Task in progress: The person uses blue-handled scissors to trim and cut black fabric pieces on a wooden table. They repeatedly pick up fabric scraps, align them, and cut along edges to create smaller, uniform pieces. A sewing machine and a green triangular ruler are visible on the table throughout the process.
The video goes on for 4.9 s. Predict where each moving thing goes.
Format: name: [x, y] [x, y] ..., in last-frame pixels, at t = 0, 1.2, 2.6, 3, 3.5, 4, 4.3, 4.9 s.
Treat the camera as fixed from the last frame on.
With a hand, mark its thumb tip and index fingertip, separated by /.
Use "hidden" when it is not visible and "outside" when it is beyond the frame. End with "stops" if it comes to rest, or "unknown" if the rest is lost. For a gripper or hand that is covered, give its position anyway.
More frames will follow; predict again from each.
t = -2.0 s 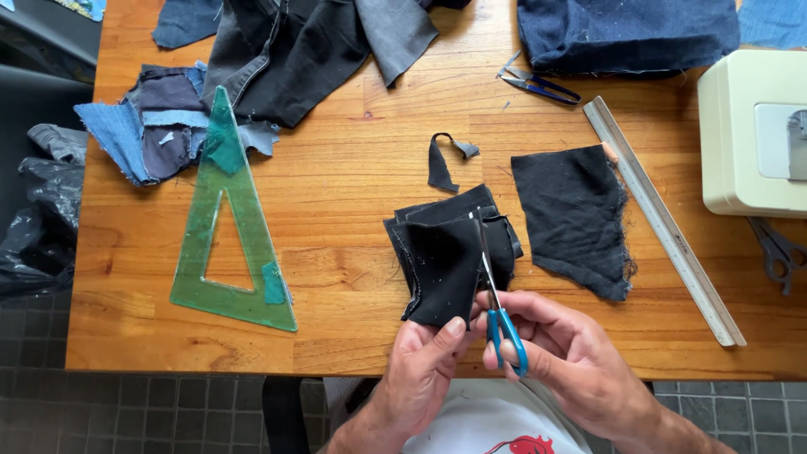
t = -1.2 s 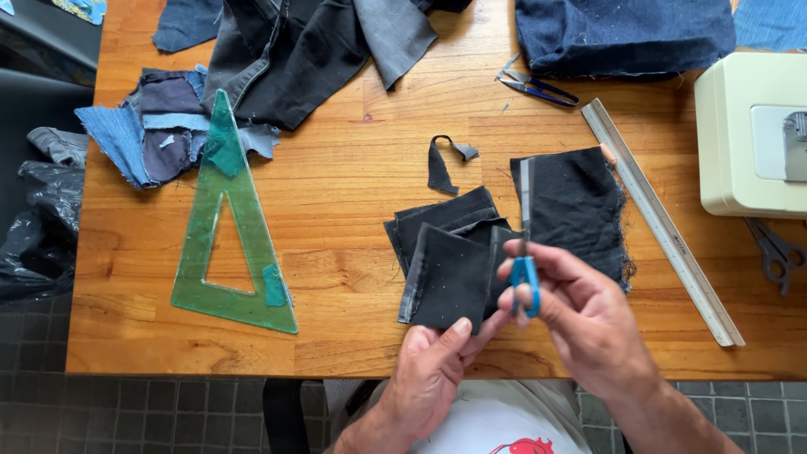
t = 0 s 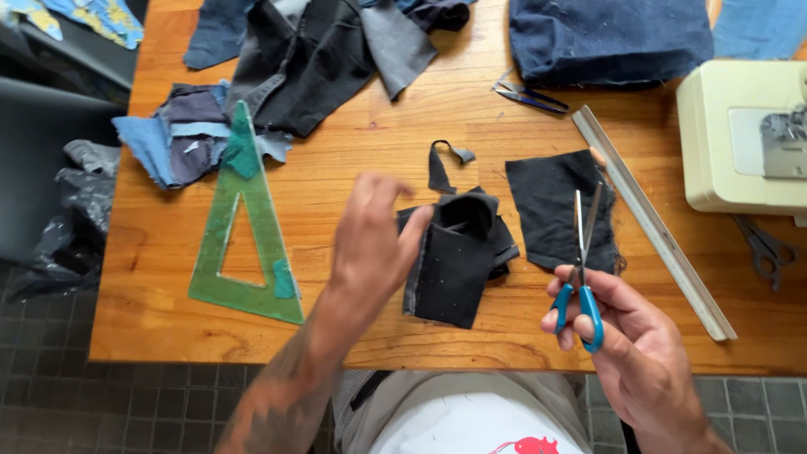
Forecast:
blue-handled scissors: [581, 275] [516, 225] [487, 237] [512, 228] [504, 227] [522, 248] [515, 336] [557, 350]
black fabric square with gray reverse: [449, 277] [454, 259] [423, 275] [429, 232] [438, 247] [449, 239] stops
left hand: [428, 209]/[411, 197] [418, 234]/[416, 233] [457, 225]/[447, 229] [351, 204]/[424, 198] [482, 273]/[475, 237] [472, 269]/[487, 265] [476, 265]/[495, 274] [470, 262]/[481, 253]
right hand: [584, 323]/[565, 272] [548, 253]/[507, 231] [522, 272]/[481, 241] [554, 267]/[497, 221] [542, 263]/[497, 235] [528, 291]/[506, 246] [527, 396]/[503, 338] [560, 388]/[547, 330]

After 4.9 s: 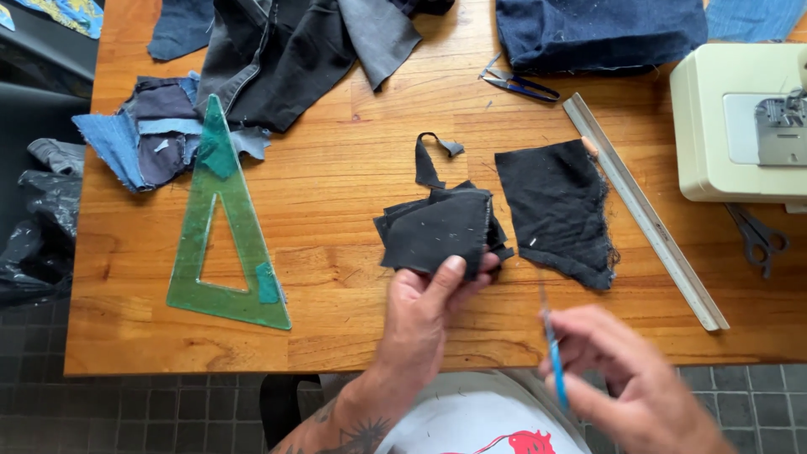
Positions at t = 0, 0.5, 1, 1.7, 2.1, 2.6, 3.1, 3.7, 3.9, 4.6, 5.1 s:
blue-handled scissors: [552, 347] [504, 119] [474, 96] [479, 96] [479, 96] [474, 97] [483, 108] [539, 105] [539, 177] [466, 363] [409, 349]
black fabric square with gray reverse: [438, 235] [389, 246] [386, 307] [460, 266] [450, 249] [464, 267] [465, 255] [467, 258] [469, 246] [435, 236] [424, 256]
left hand: [462, 259]/[472, 248] [392, 260]/[381, 251] [396, 315]/[397, 281] [444, 283]/[444, 267] [405, 276]/[431, 266] [436, 306]/[437, 287] [439, 288]/[434, 248] [435, 285]/[434, 261] [464, 260]/[471, 259] [421, 279]/[402, 263] [397, 307]/[375, 293]
right hand: [556, 383]/[541, 324] [524, 152]/[517, 125] [495, 141]/[475, 131] [475, 253]/[471, 250] [470, 305]/[452, 293] [505, 114]/[499, 111] [521, 126]/[500, 103] [543, 131]/[544, 80] [539, 239]/[535, 172] [486, 417]/[462, 376] [430, 386]/[412, 357]

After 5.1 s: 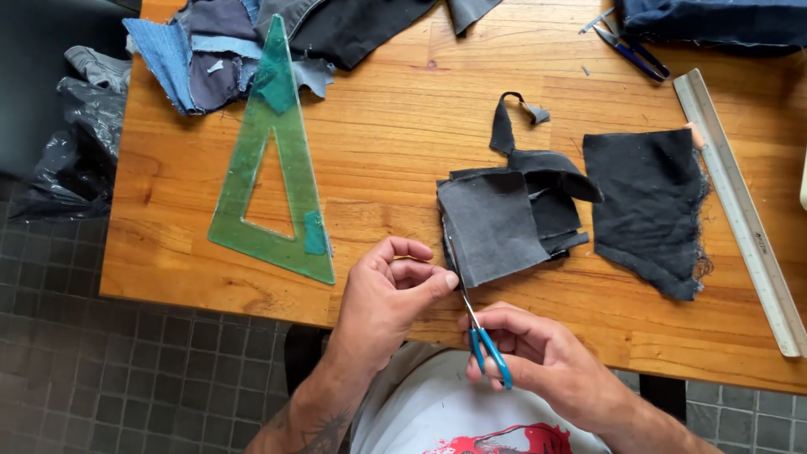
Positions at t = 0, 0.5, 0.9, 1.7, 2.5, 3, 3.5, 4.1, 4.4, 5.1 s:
blue-handled scissors: [475, 325] [474, 319] [475, 328] [476, 322] [477, 317] [476, 313] [479, 314] [483, 309] [483, 303] [486, 300]
thin black fabric seam strip: hidden hidden hidden [447, 254] [449, 256] [453, 264] [458, 269] [463, 275] stops
left hand: [454, 278]/[431, 259] [453, 277]/[429, 260] [453, 276]/[426, 259] [458, 289]/[439, 265] [447, 256]/[446, 261] [453, 265]/[451, 269] [449, 246]/[448, 251] [452, 245]/[453, 251] [455, 247]/[456, 253] [455, 235]/[454, 237]
right hand: [485, 365]/[462, 331] [493, 362]/[463, 328] [487, 376]/[466, 332] [488, 370]/[469, 326] [491, 367]/[475, 324] [492, 360]/[472, 321] [494, 364]/[473, 323] [499, 352]/[478, 308] [499, 348]/[476, 304] [504, 341]/[481, 301]

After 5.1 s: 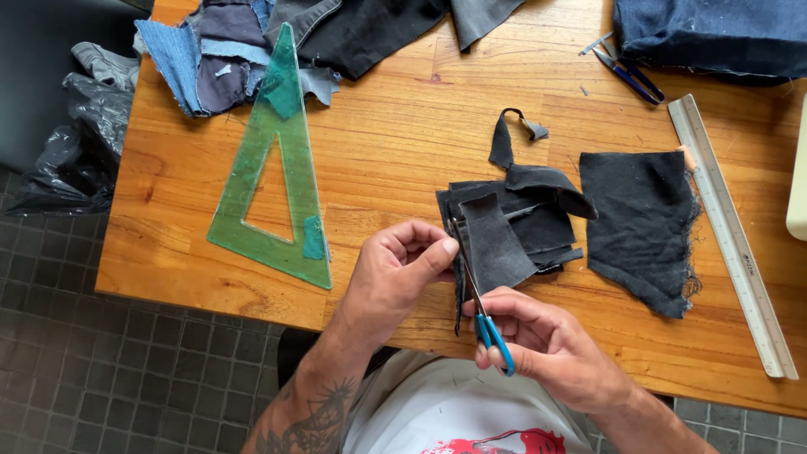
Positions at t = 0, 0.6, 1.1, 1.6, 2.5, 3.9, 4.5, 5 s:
blue-handled scissors: [480, 310] [479, 306] [480, 303] [478, 299] [477, 297] [593, 276] [572, 276] [570, 265]
black fabric square with gray reverse: [494, 247] [494, 245] [494, 244] [499, 249] [504, 249] [470, 251] stops
thin black fabric seam strip: [459, 285] [458, 286] [453, 279] [449, 282] [440, 284] [26, 40] hidden hidden
left hand: [453, 245]/[451, 248] [457, 253]/[454, 258] [458, 252]/[450, 260] [456, 254]/[447, 258] [456, 256]/[449, 265] [38, 53]/[47, 32] [117, 196]/[101, 194] [194, 124]/[200, 129]
right hand: [497, 351]/[475, 311] [493, 351]/[473, 308] [493, 349]/[476, 307] [493, 349]/[473, 303] [485, 343]/[466, 300] [582, 319]/[586, 265] [556, 318]/[561, 274] [560, 310]/[560, 260]

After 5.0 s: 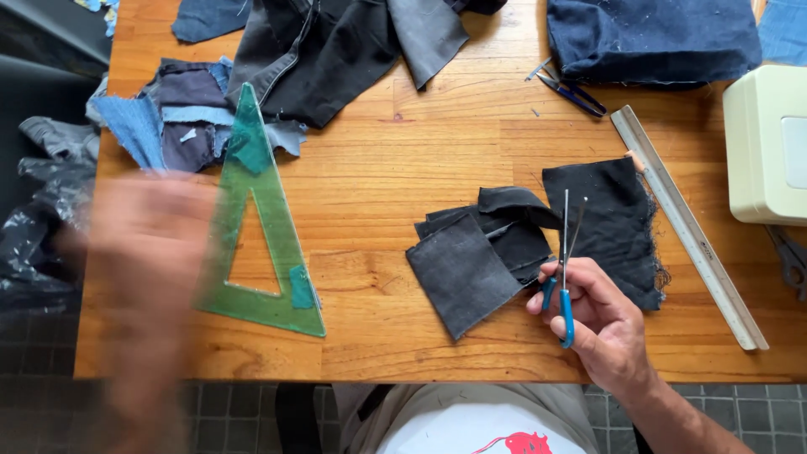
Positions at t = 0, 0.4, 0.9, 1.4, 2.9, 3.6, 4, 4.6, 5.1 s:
blue-handled scissors: [561, 280] [588, 288] [579, 293] [581, 290] [607, 260] [628, 264] [653, 262] [617, 243] [620, 251]
black fabric square with gray reverse: [463, 275] [468, 274] [490, 166] [533, 126] stops
wide black fabric strip: [518, 202] [518, 202] [518, 202] [518, 202] [518, 202] [496, 96] [494, 100] [494, 100] hidden
black fabric patch: hidden hidden [510, 254] [510, 254] [510, 254] [510, 254] [514, 242] [537, 239] [500, 100]
left hand: [178, 194]/[184, 198] [441, 243]/[431, 240] [435, 122]/[428, 135] [495, 126]/[477, 126] [499, 145]/[471, 145] [459, 99]/[450, 100] [464, 243]/[439, 227] [480, 227]/[479, 230] [470, 94]/[453, 83]
right hand: [559, 324]/[551, 276] [583, 333]/[567, 283] [578, 341]/[566, 291] [580, 337]/[571, 286] [621, 307]/[616, 279] [631, 308]/[631, 278] [646, 302]/[655, 276] [620, 283]/[622, 259] [619, 290]/[624, 269]

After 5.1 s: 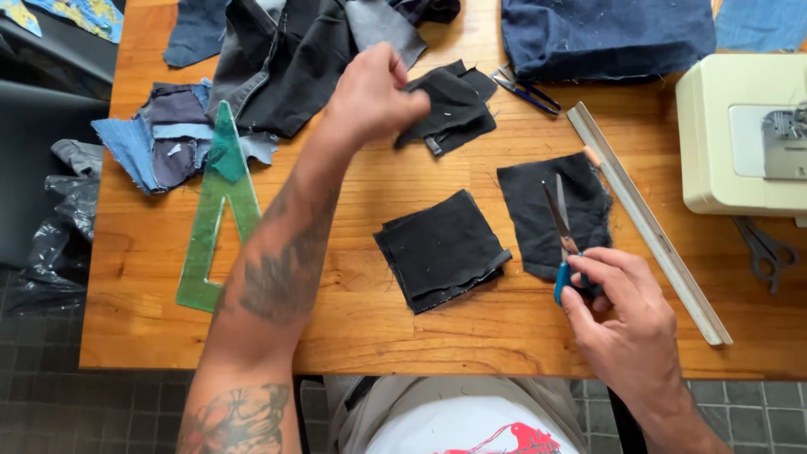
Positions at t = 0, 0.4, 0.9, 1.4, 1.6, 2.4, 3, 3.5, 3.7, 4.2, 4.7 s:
blue-handled scissors: [567, 246] [559, 242] [554, 248] [553, 257] [550, 257] [504, 285] [489, 299] [477, 324] [515, 283] [475, 302] [484, 347]
black fabric patch: [444, 103] [398, 131] stops
black fabric square: [443, 245] [451, 241] [408, 189] [453, 89] [438, 92] stops
black fabric square with gray reverse: hidden hidden [438, 249] [438, 249] [438, 249] [442, 245] [427, 270] [407, 347] [437, 315] [409, 300] [403, 265]
left hand: [420, 99]/[403, 90] [428, 308]/[424, 283] [396, 144]/[389, 160] [411, 119]/[425, 110] [421, 208]/[410, 214] [439, 287]/[434, 286] [438, 290]/[443, 281] [422, 277]/[427, 231] [343, 254]/[429, 272] [440, 300]/[469, 282] [442, 274]/[442, 272]
right hand: [569, 284]/[570, 263] [560, 283]/[565, 260] [555, 290]/[559, 269] [553, 299]/[557, 277] [551, 298]/[553, 277] [503, 329]/[501, 279] [511, 366]/[465, 296] [536, 371]/[471, 324] [570, 335]/[498, 292] [515, 359]/[472, 295] [494, 384]/[465, 351]

